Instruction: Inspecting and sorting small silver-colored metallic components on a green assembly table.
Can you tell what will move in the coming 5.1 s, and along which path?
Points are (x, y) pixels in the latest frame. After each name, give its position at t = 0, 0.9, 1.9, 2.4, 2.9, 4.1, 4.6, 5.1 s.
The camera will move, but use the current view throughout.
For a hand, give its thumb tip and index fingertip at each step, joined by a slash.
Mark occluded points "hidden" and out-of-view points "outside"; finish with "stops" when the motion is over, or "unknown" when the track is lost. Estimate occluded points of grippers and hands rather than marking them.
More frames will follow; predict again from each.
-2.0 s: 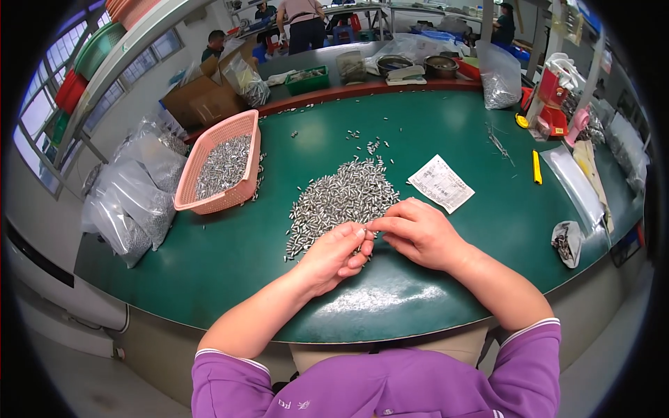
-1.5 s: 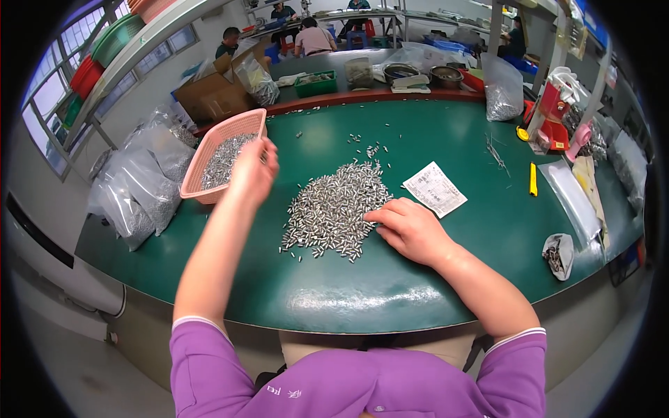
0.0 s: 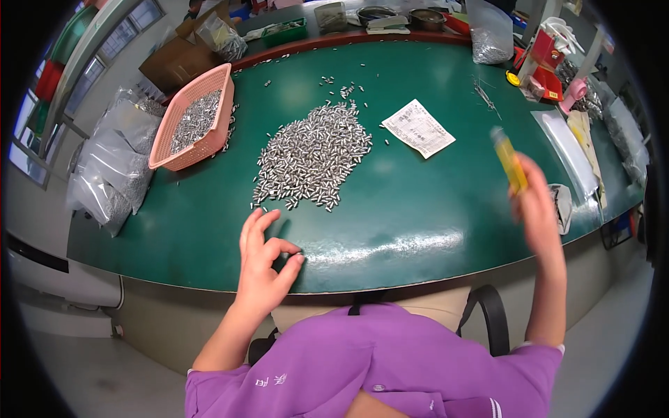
yellow utility knife: (510, 163) (359, 277) (349, 272) (466, 188) (517, 158) stops
printed paper slip: (418, 129) (418, 129) (418, 129) (418, 129) (418, 129) (377, 69) (348, 103) (341, 105)
small silver component: (300, 253) (330, 264) (331, 263) (301, 240) hidden hidden hidden hidden
left hand: (300, 257)/(295, 252) (321, 265)/(320, 261) (325, 267)/(317, 267) (301, 242)/(297, 238) (307, 148)/(308, 140) (297, 149)/(295, 142) (282, 137)/(280, 132) (283, 134)/(282, 130)
right hand: (522, 190)/(515, 159) (390, 313)/(368, 272) (383, 314)/(362, 270) (482, 227)/(473, 181) (461, 154)/(468, 126) (394, 65)/(384, 57) (358, 97)/(345, 91) (355, 100)/(337, 93)

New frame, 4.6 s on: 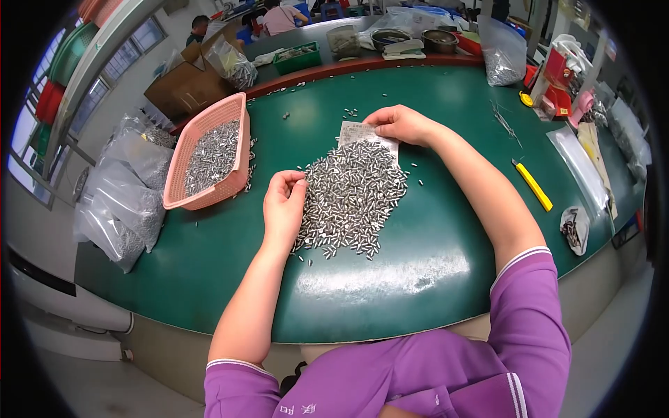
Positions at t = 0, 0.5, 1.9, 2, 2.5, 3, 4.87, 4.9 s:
printed paper slip: (368, 140) (367, 147) (450, 147) (449, 146) (407, 166) stops
pile of silver components: (350, 196) (348, 203) (365, 203) (365, 203) (361, 202) (346, 200) stops
left hand: (303, 180)/(301, 175) (304, 177)/(303, 173) (314, 191)/(319, 182) (317, 194)/(322, 186) (323, 196)/(327, 188) (329, 203)/(332, 195) (373, 238)/(384, 251) (373, 238)/(384, 251)
right hand: (376, 132)/(362, 126) (380, 140)/(360, 133) (475, 143)/(466, 116) (477, 144)/(466, 120) (430, 173)/(419, 142) (433, 212)/(432, 206) (401, 252)/(392, 239) (401, 251)/(392, 239)

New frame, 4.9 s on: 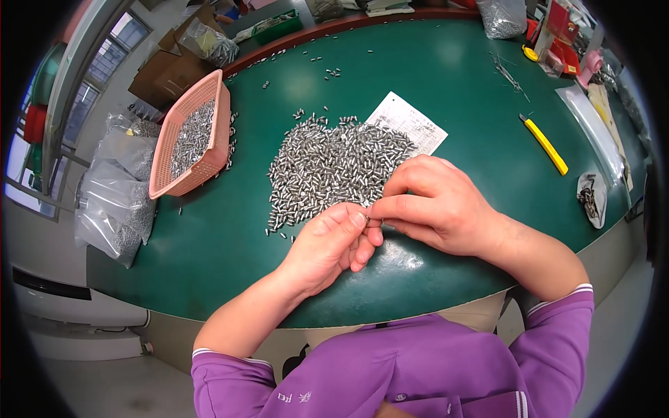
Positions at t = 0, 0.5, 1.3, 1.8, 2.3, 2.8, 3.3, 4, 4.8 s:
yellow utility knife: (546, 145) (546, 145) (489, 280) (421, 291) (411, 290) (409, 289) (410, 289) (515, 158) (525, 145)
small silver component: (368, 213) (358, 211) (380, 268) (385, 268) (385, 268) (385, 271) (385, 272) (374, 253) (382, 216)
left hand: (358, 208)/(373, 222) (354, 215)/(353, 207) (376, 279)/(371, 268) (380, 273)/(374, 270) (379, 273)/(371, 273) (379, 275)/(370, 275) (380, 275)/(369, 277) (368, 253)/(368, 247) (374, 208)/(387, 210)
right hand: (392, 222)/(378, 208) (441, 133)/(433, 110) (491, 300)/(496, 269) (442, 318)/(430, 283) (429, 320)/(420, 283) (437, 319)/(417, 282) (440, 319)/(418, 283) (522, 200)/(523, 155) (426, 185)/(426, 180)

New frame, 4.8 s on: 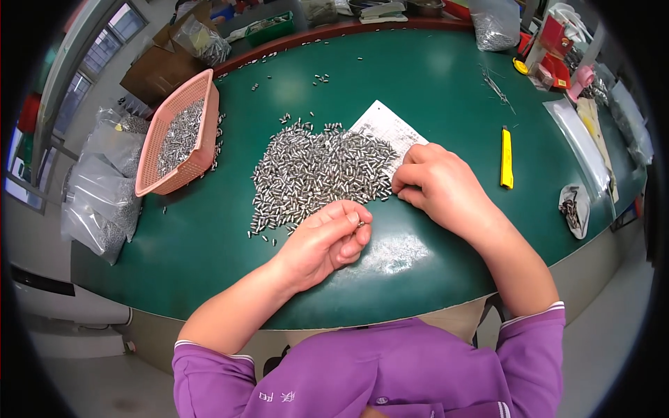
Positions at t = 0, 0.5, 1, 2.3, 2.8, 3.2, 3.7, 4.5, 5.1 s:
right hand: (407, 193)/(407, 188) (403, 201)/(404, 195) (375, 226)/(374, 215) (378, 212)/(374, 204) (394, 198)/(394, 191) (392, 204)/(392, 198) (379, 215)/(376, 207) (387, 205)/(387, 198) (387, 195)/(386, 186)

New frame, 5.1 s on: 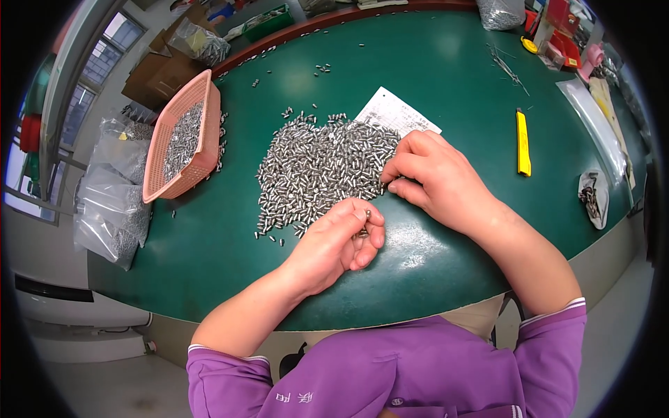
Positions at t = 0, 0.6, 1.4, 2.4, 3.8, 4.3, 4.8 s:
right hand: (398, 187)/(396, 178) (383, 210)/(382, 201) (395, 194)/(393, 187) (407, 189)/(406, 181) (382, 210)/(380, 200) (406, 186)/(402, 178) (381, 208)/(378, 201)

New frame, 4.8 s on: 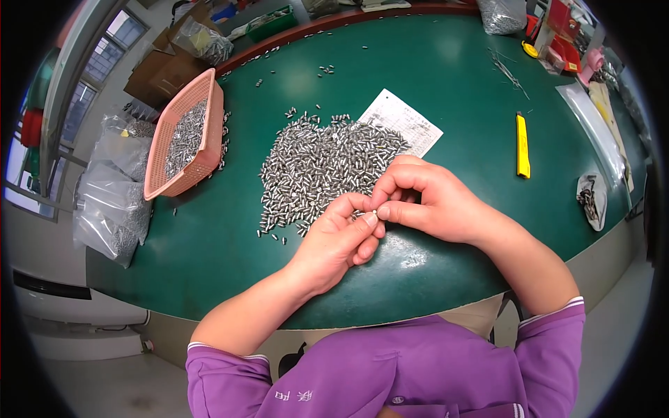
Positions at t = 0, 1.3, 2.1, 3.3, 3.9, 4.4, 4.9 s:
right hand: (383, 208)/(380, 201) (400, 184)/(396, 178) (391, 201)/(394, 192) (388, 201)/(389, 196) (407, 180)/(409, 169) (386, 214)/(384, 204) (403, 185)/(399, 177)

